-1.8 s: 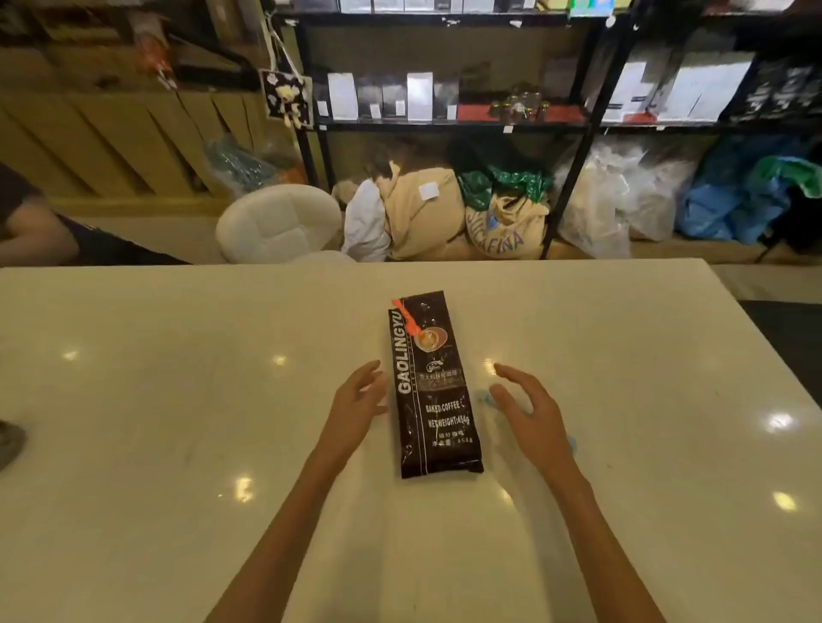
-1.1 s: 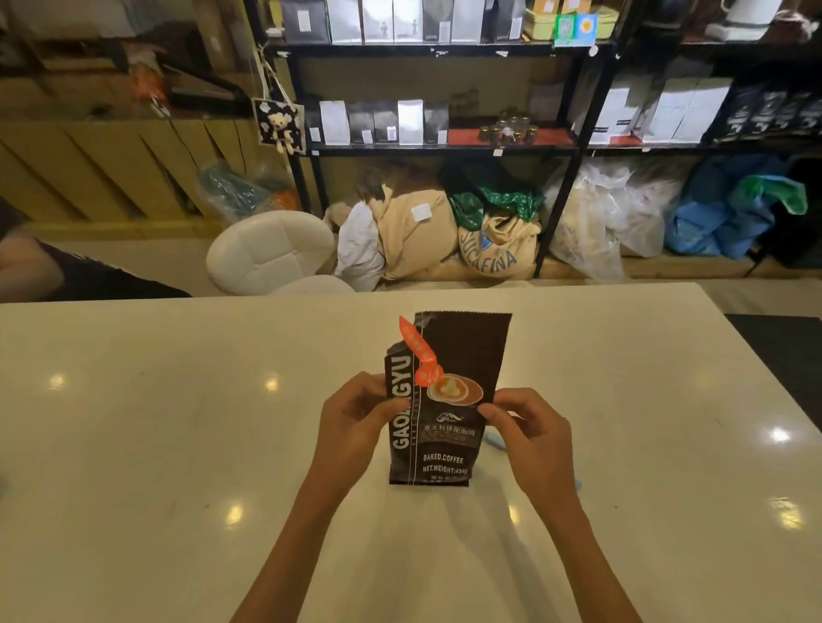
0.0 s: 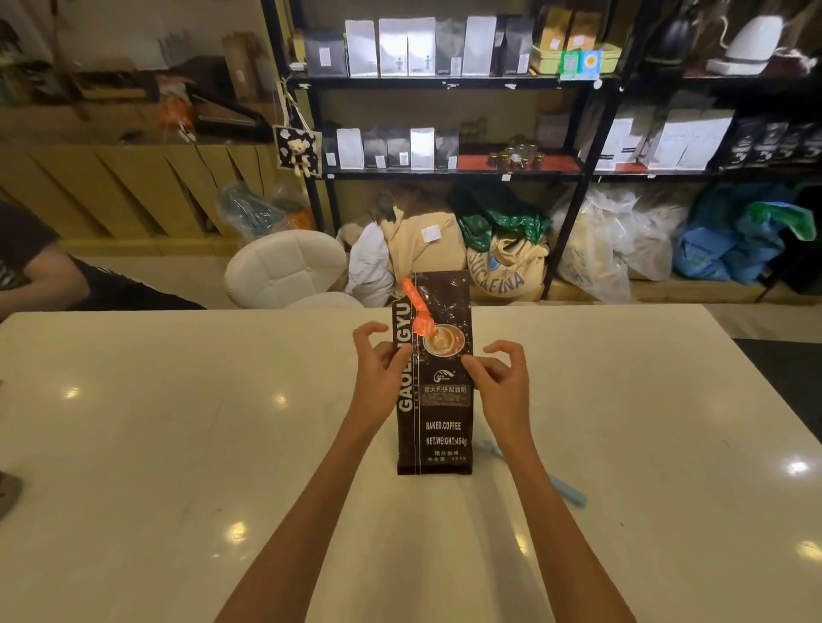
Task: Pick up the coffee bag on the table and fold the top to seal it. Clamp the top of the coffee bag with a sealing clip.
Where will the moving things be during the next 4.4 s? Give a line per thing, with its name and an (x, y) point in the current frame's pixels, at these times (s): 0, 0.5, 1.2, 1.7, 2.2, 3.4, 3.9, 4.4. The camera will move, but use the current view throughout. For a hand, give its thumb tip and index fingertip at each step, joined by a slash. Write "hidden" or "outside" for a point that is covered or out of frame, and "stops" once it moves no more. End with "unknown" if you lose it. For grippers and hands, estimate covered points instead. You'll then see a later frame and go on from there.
dark brown coffee bag: (434, 379) (437, 407) (442, 435) (425, 452) stops
light blue sealing clip: (537, 473) (537, 473) (537, 473) (532, 464) (442, 416) (465, 413) (489, 397) (489, 410)
left hand: (406, 346)/(392, 332) (413, 386)/(416, 363) (408, 376)/(424, 384) (396, 389)/(407, 387) (405, 396)/(423, 405) (405, 392)/(418, 404) (407, 396)/(422, 398) (417, 417)/(392, 383)
right hand: (467, 357)/(480, 350) (476, 384)/(473, 370) (459, 367)/(453, 372) (523, 464)/(520, 454) (460, 407)/(443, 403) (484, 421)/(468, 403) (522, 406)/(503, 400) (517, 419)/(502, 407)

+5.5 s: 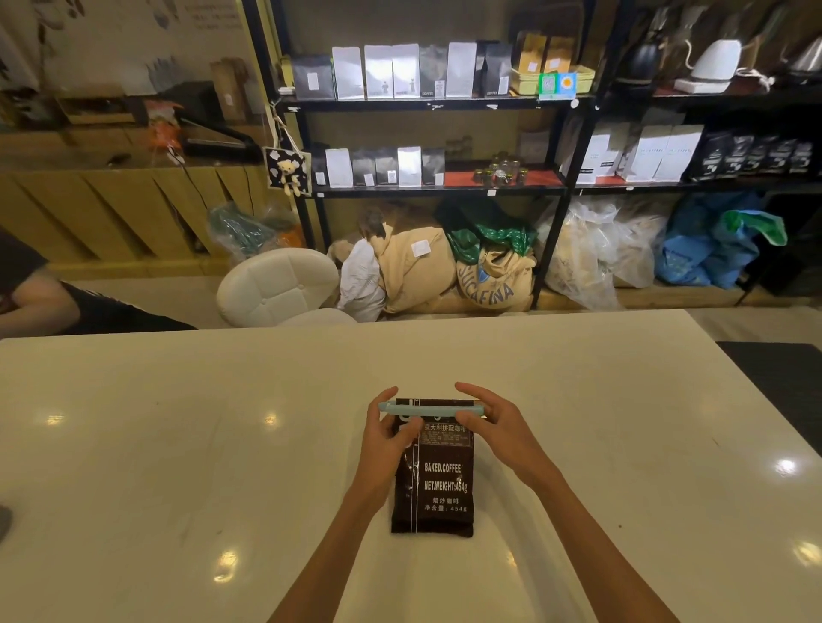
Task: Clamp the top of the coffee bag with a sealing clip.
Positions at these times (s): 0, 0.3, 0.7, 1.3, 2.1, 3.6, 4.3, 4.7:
dark brown coffee bag: (434, 468) (432, 467) (433, 467) (433, 469) (432, 473) (431, 492) (701, 465) outside
light blue sealing clip: (432, 410) (426, 411) (427, 411) (427, 411) (428, 413) (439, 426) (697, 391) outside
left hand: (420, 419)/(402, 391) (398, 411)/(403, 405) (398, 412)/(402, 405) (399, 413)/(403, 405) (399, 411)/(402, 405) (423, 457)/(410, 423) (686, 458)/(680, 448) outside
right hand: (459, 412)/(456, 385) (454, 410)/(450, 385) (456, 412)/(452, 387) (456, 413)/(452, 390) (455, 414)/(452, 391) (465, 427)/(471, 423) (764, 431)/(711, 446) outside

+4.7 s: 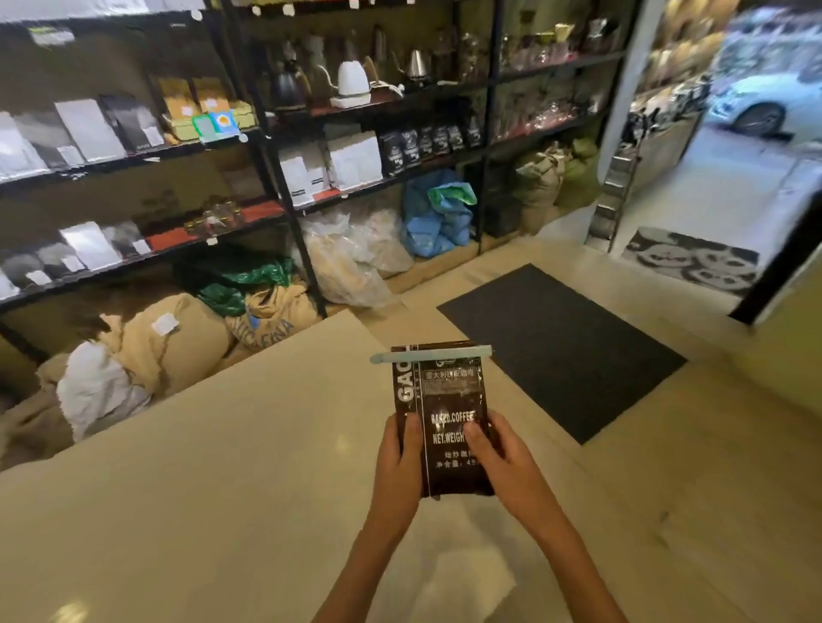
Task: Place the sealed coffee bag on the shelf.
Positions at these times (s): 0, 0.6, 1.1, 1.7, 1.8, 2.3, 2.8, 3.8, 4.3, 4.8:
dark brown coffee bag: (443, 419) (649, 334) (616, 269) (418, 190) (392, 188) (302, 190) (202, 199) (138, 212) (143, 220) (143, 222)
light blue sealing clip: (432, 353) (641, 284) (605, 232) (401, 167) (373, 166) (280, 175) (180, 186) (136, 207) (138, 214) (138, 215)
left hand: (415, 415)/(425, 409) (638, 325)/(632, 331) (606, 263)/(602, 269) (407, 193)/(408, 193) (381, 193)/(382, 192) (291, 190)/(292, 193) (189, 197)/(191, 203) (111, 219)/(111, 211) (105, 224)/(117, 227) (115, 220)/(117, 225)
right hand: (465, 424)/(467, 403) (681, 336)/(658, 332) (643, 266)/(623, 269) (432, 184)/(424, 183) (404, 179)/(396, 181) (289, 145)/(281, 148) (187, 183)/(179, 184) (142, 205)/(142, 202) (144, 212)/(143, 210) (143, 215)/(142, 212)

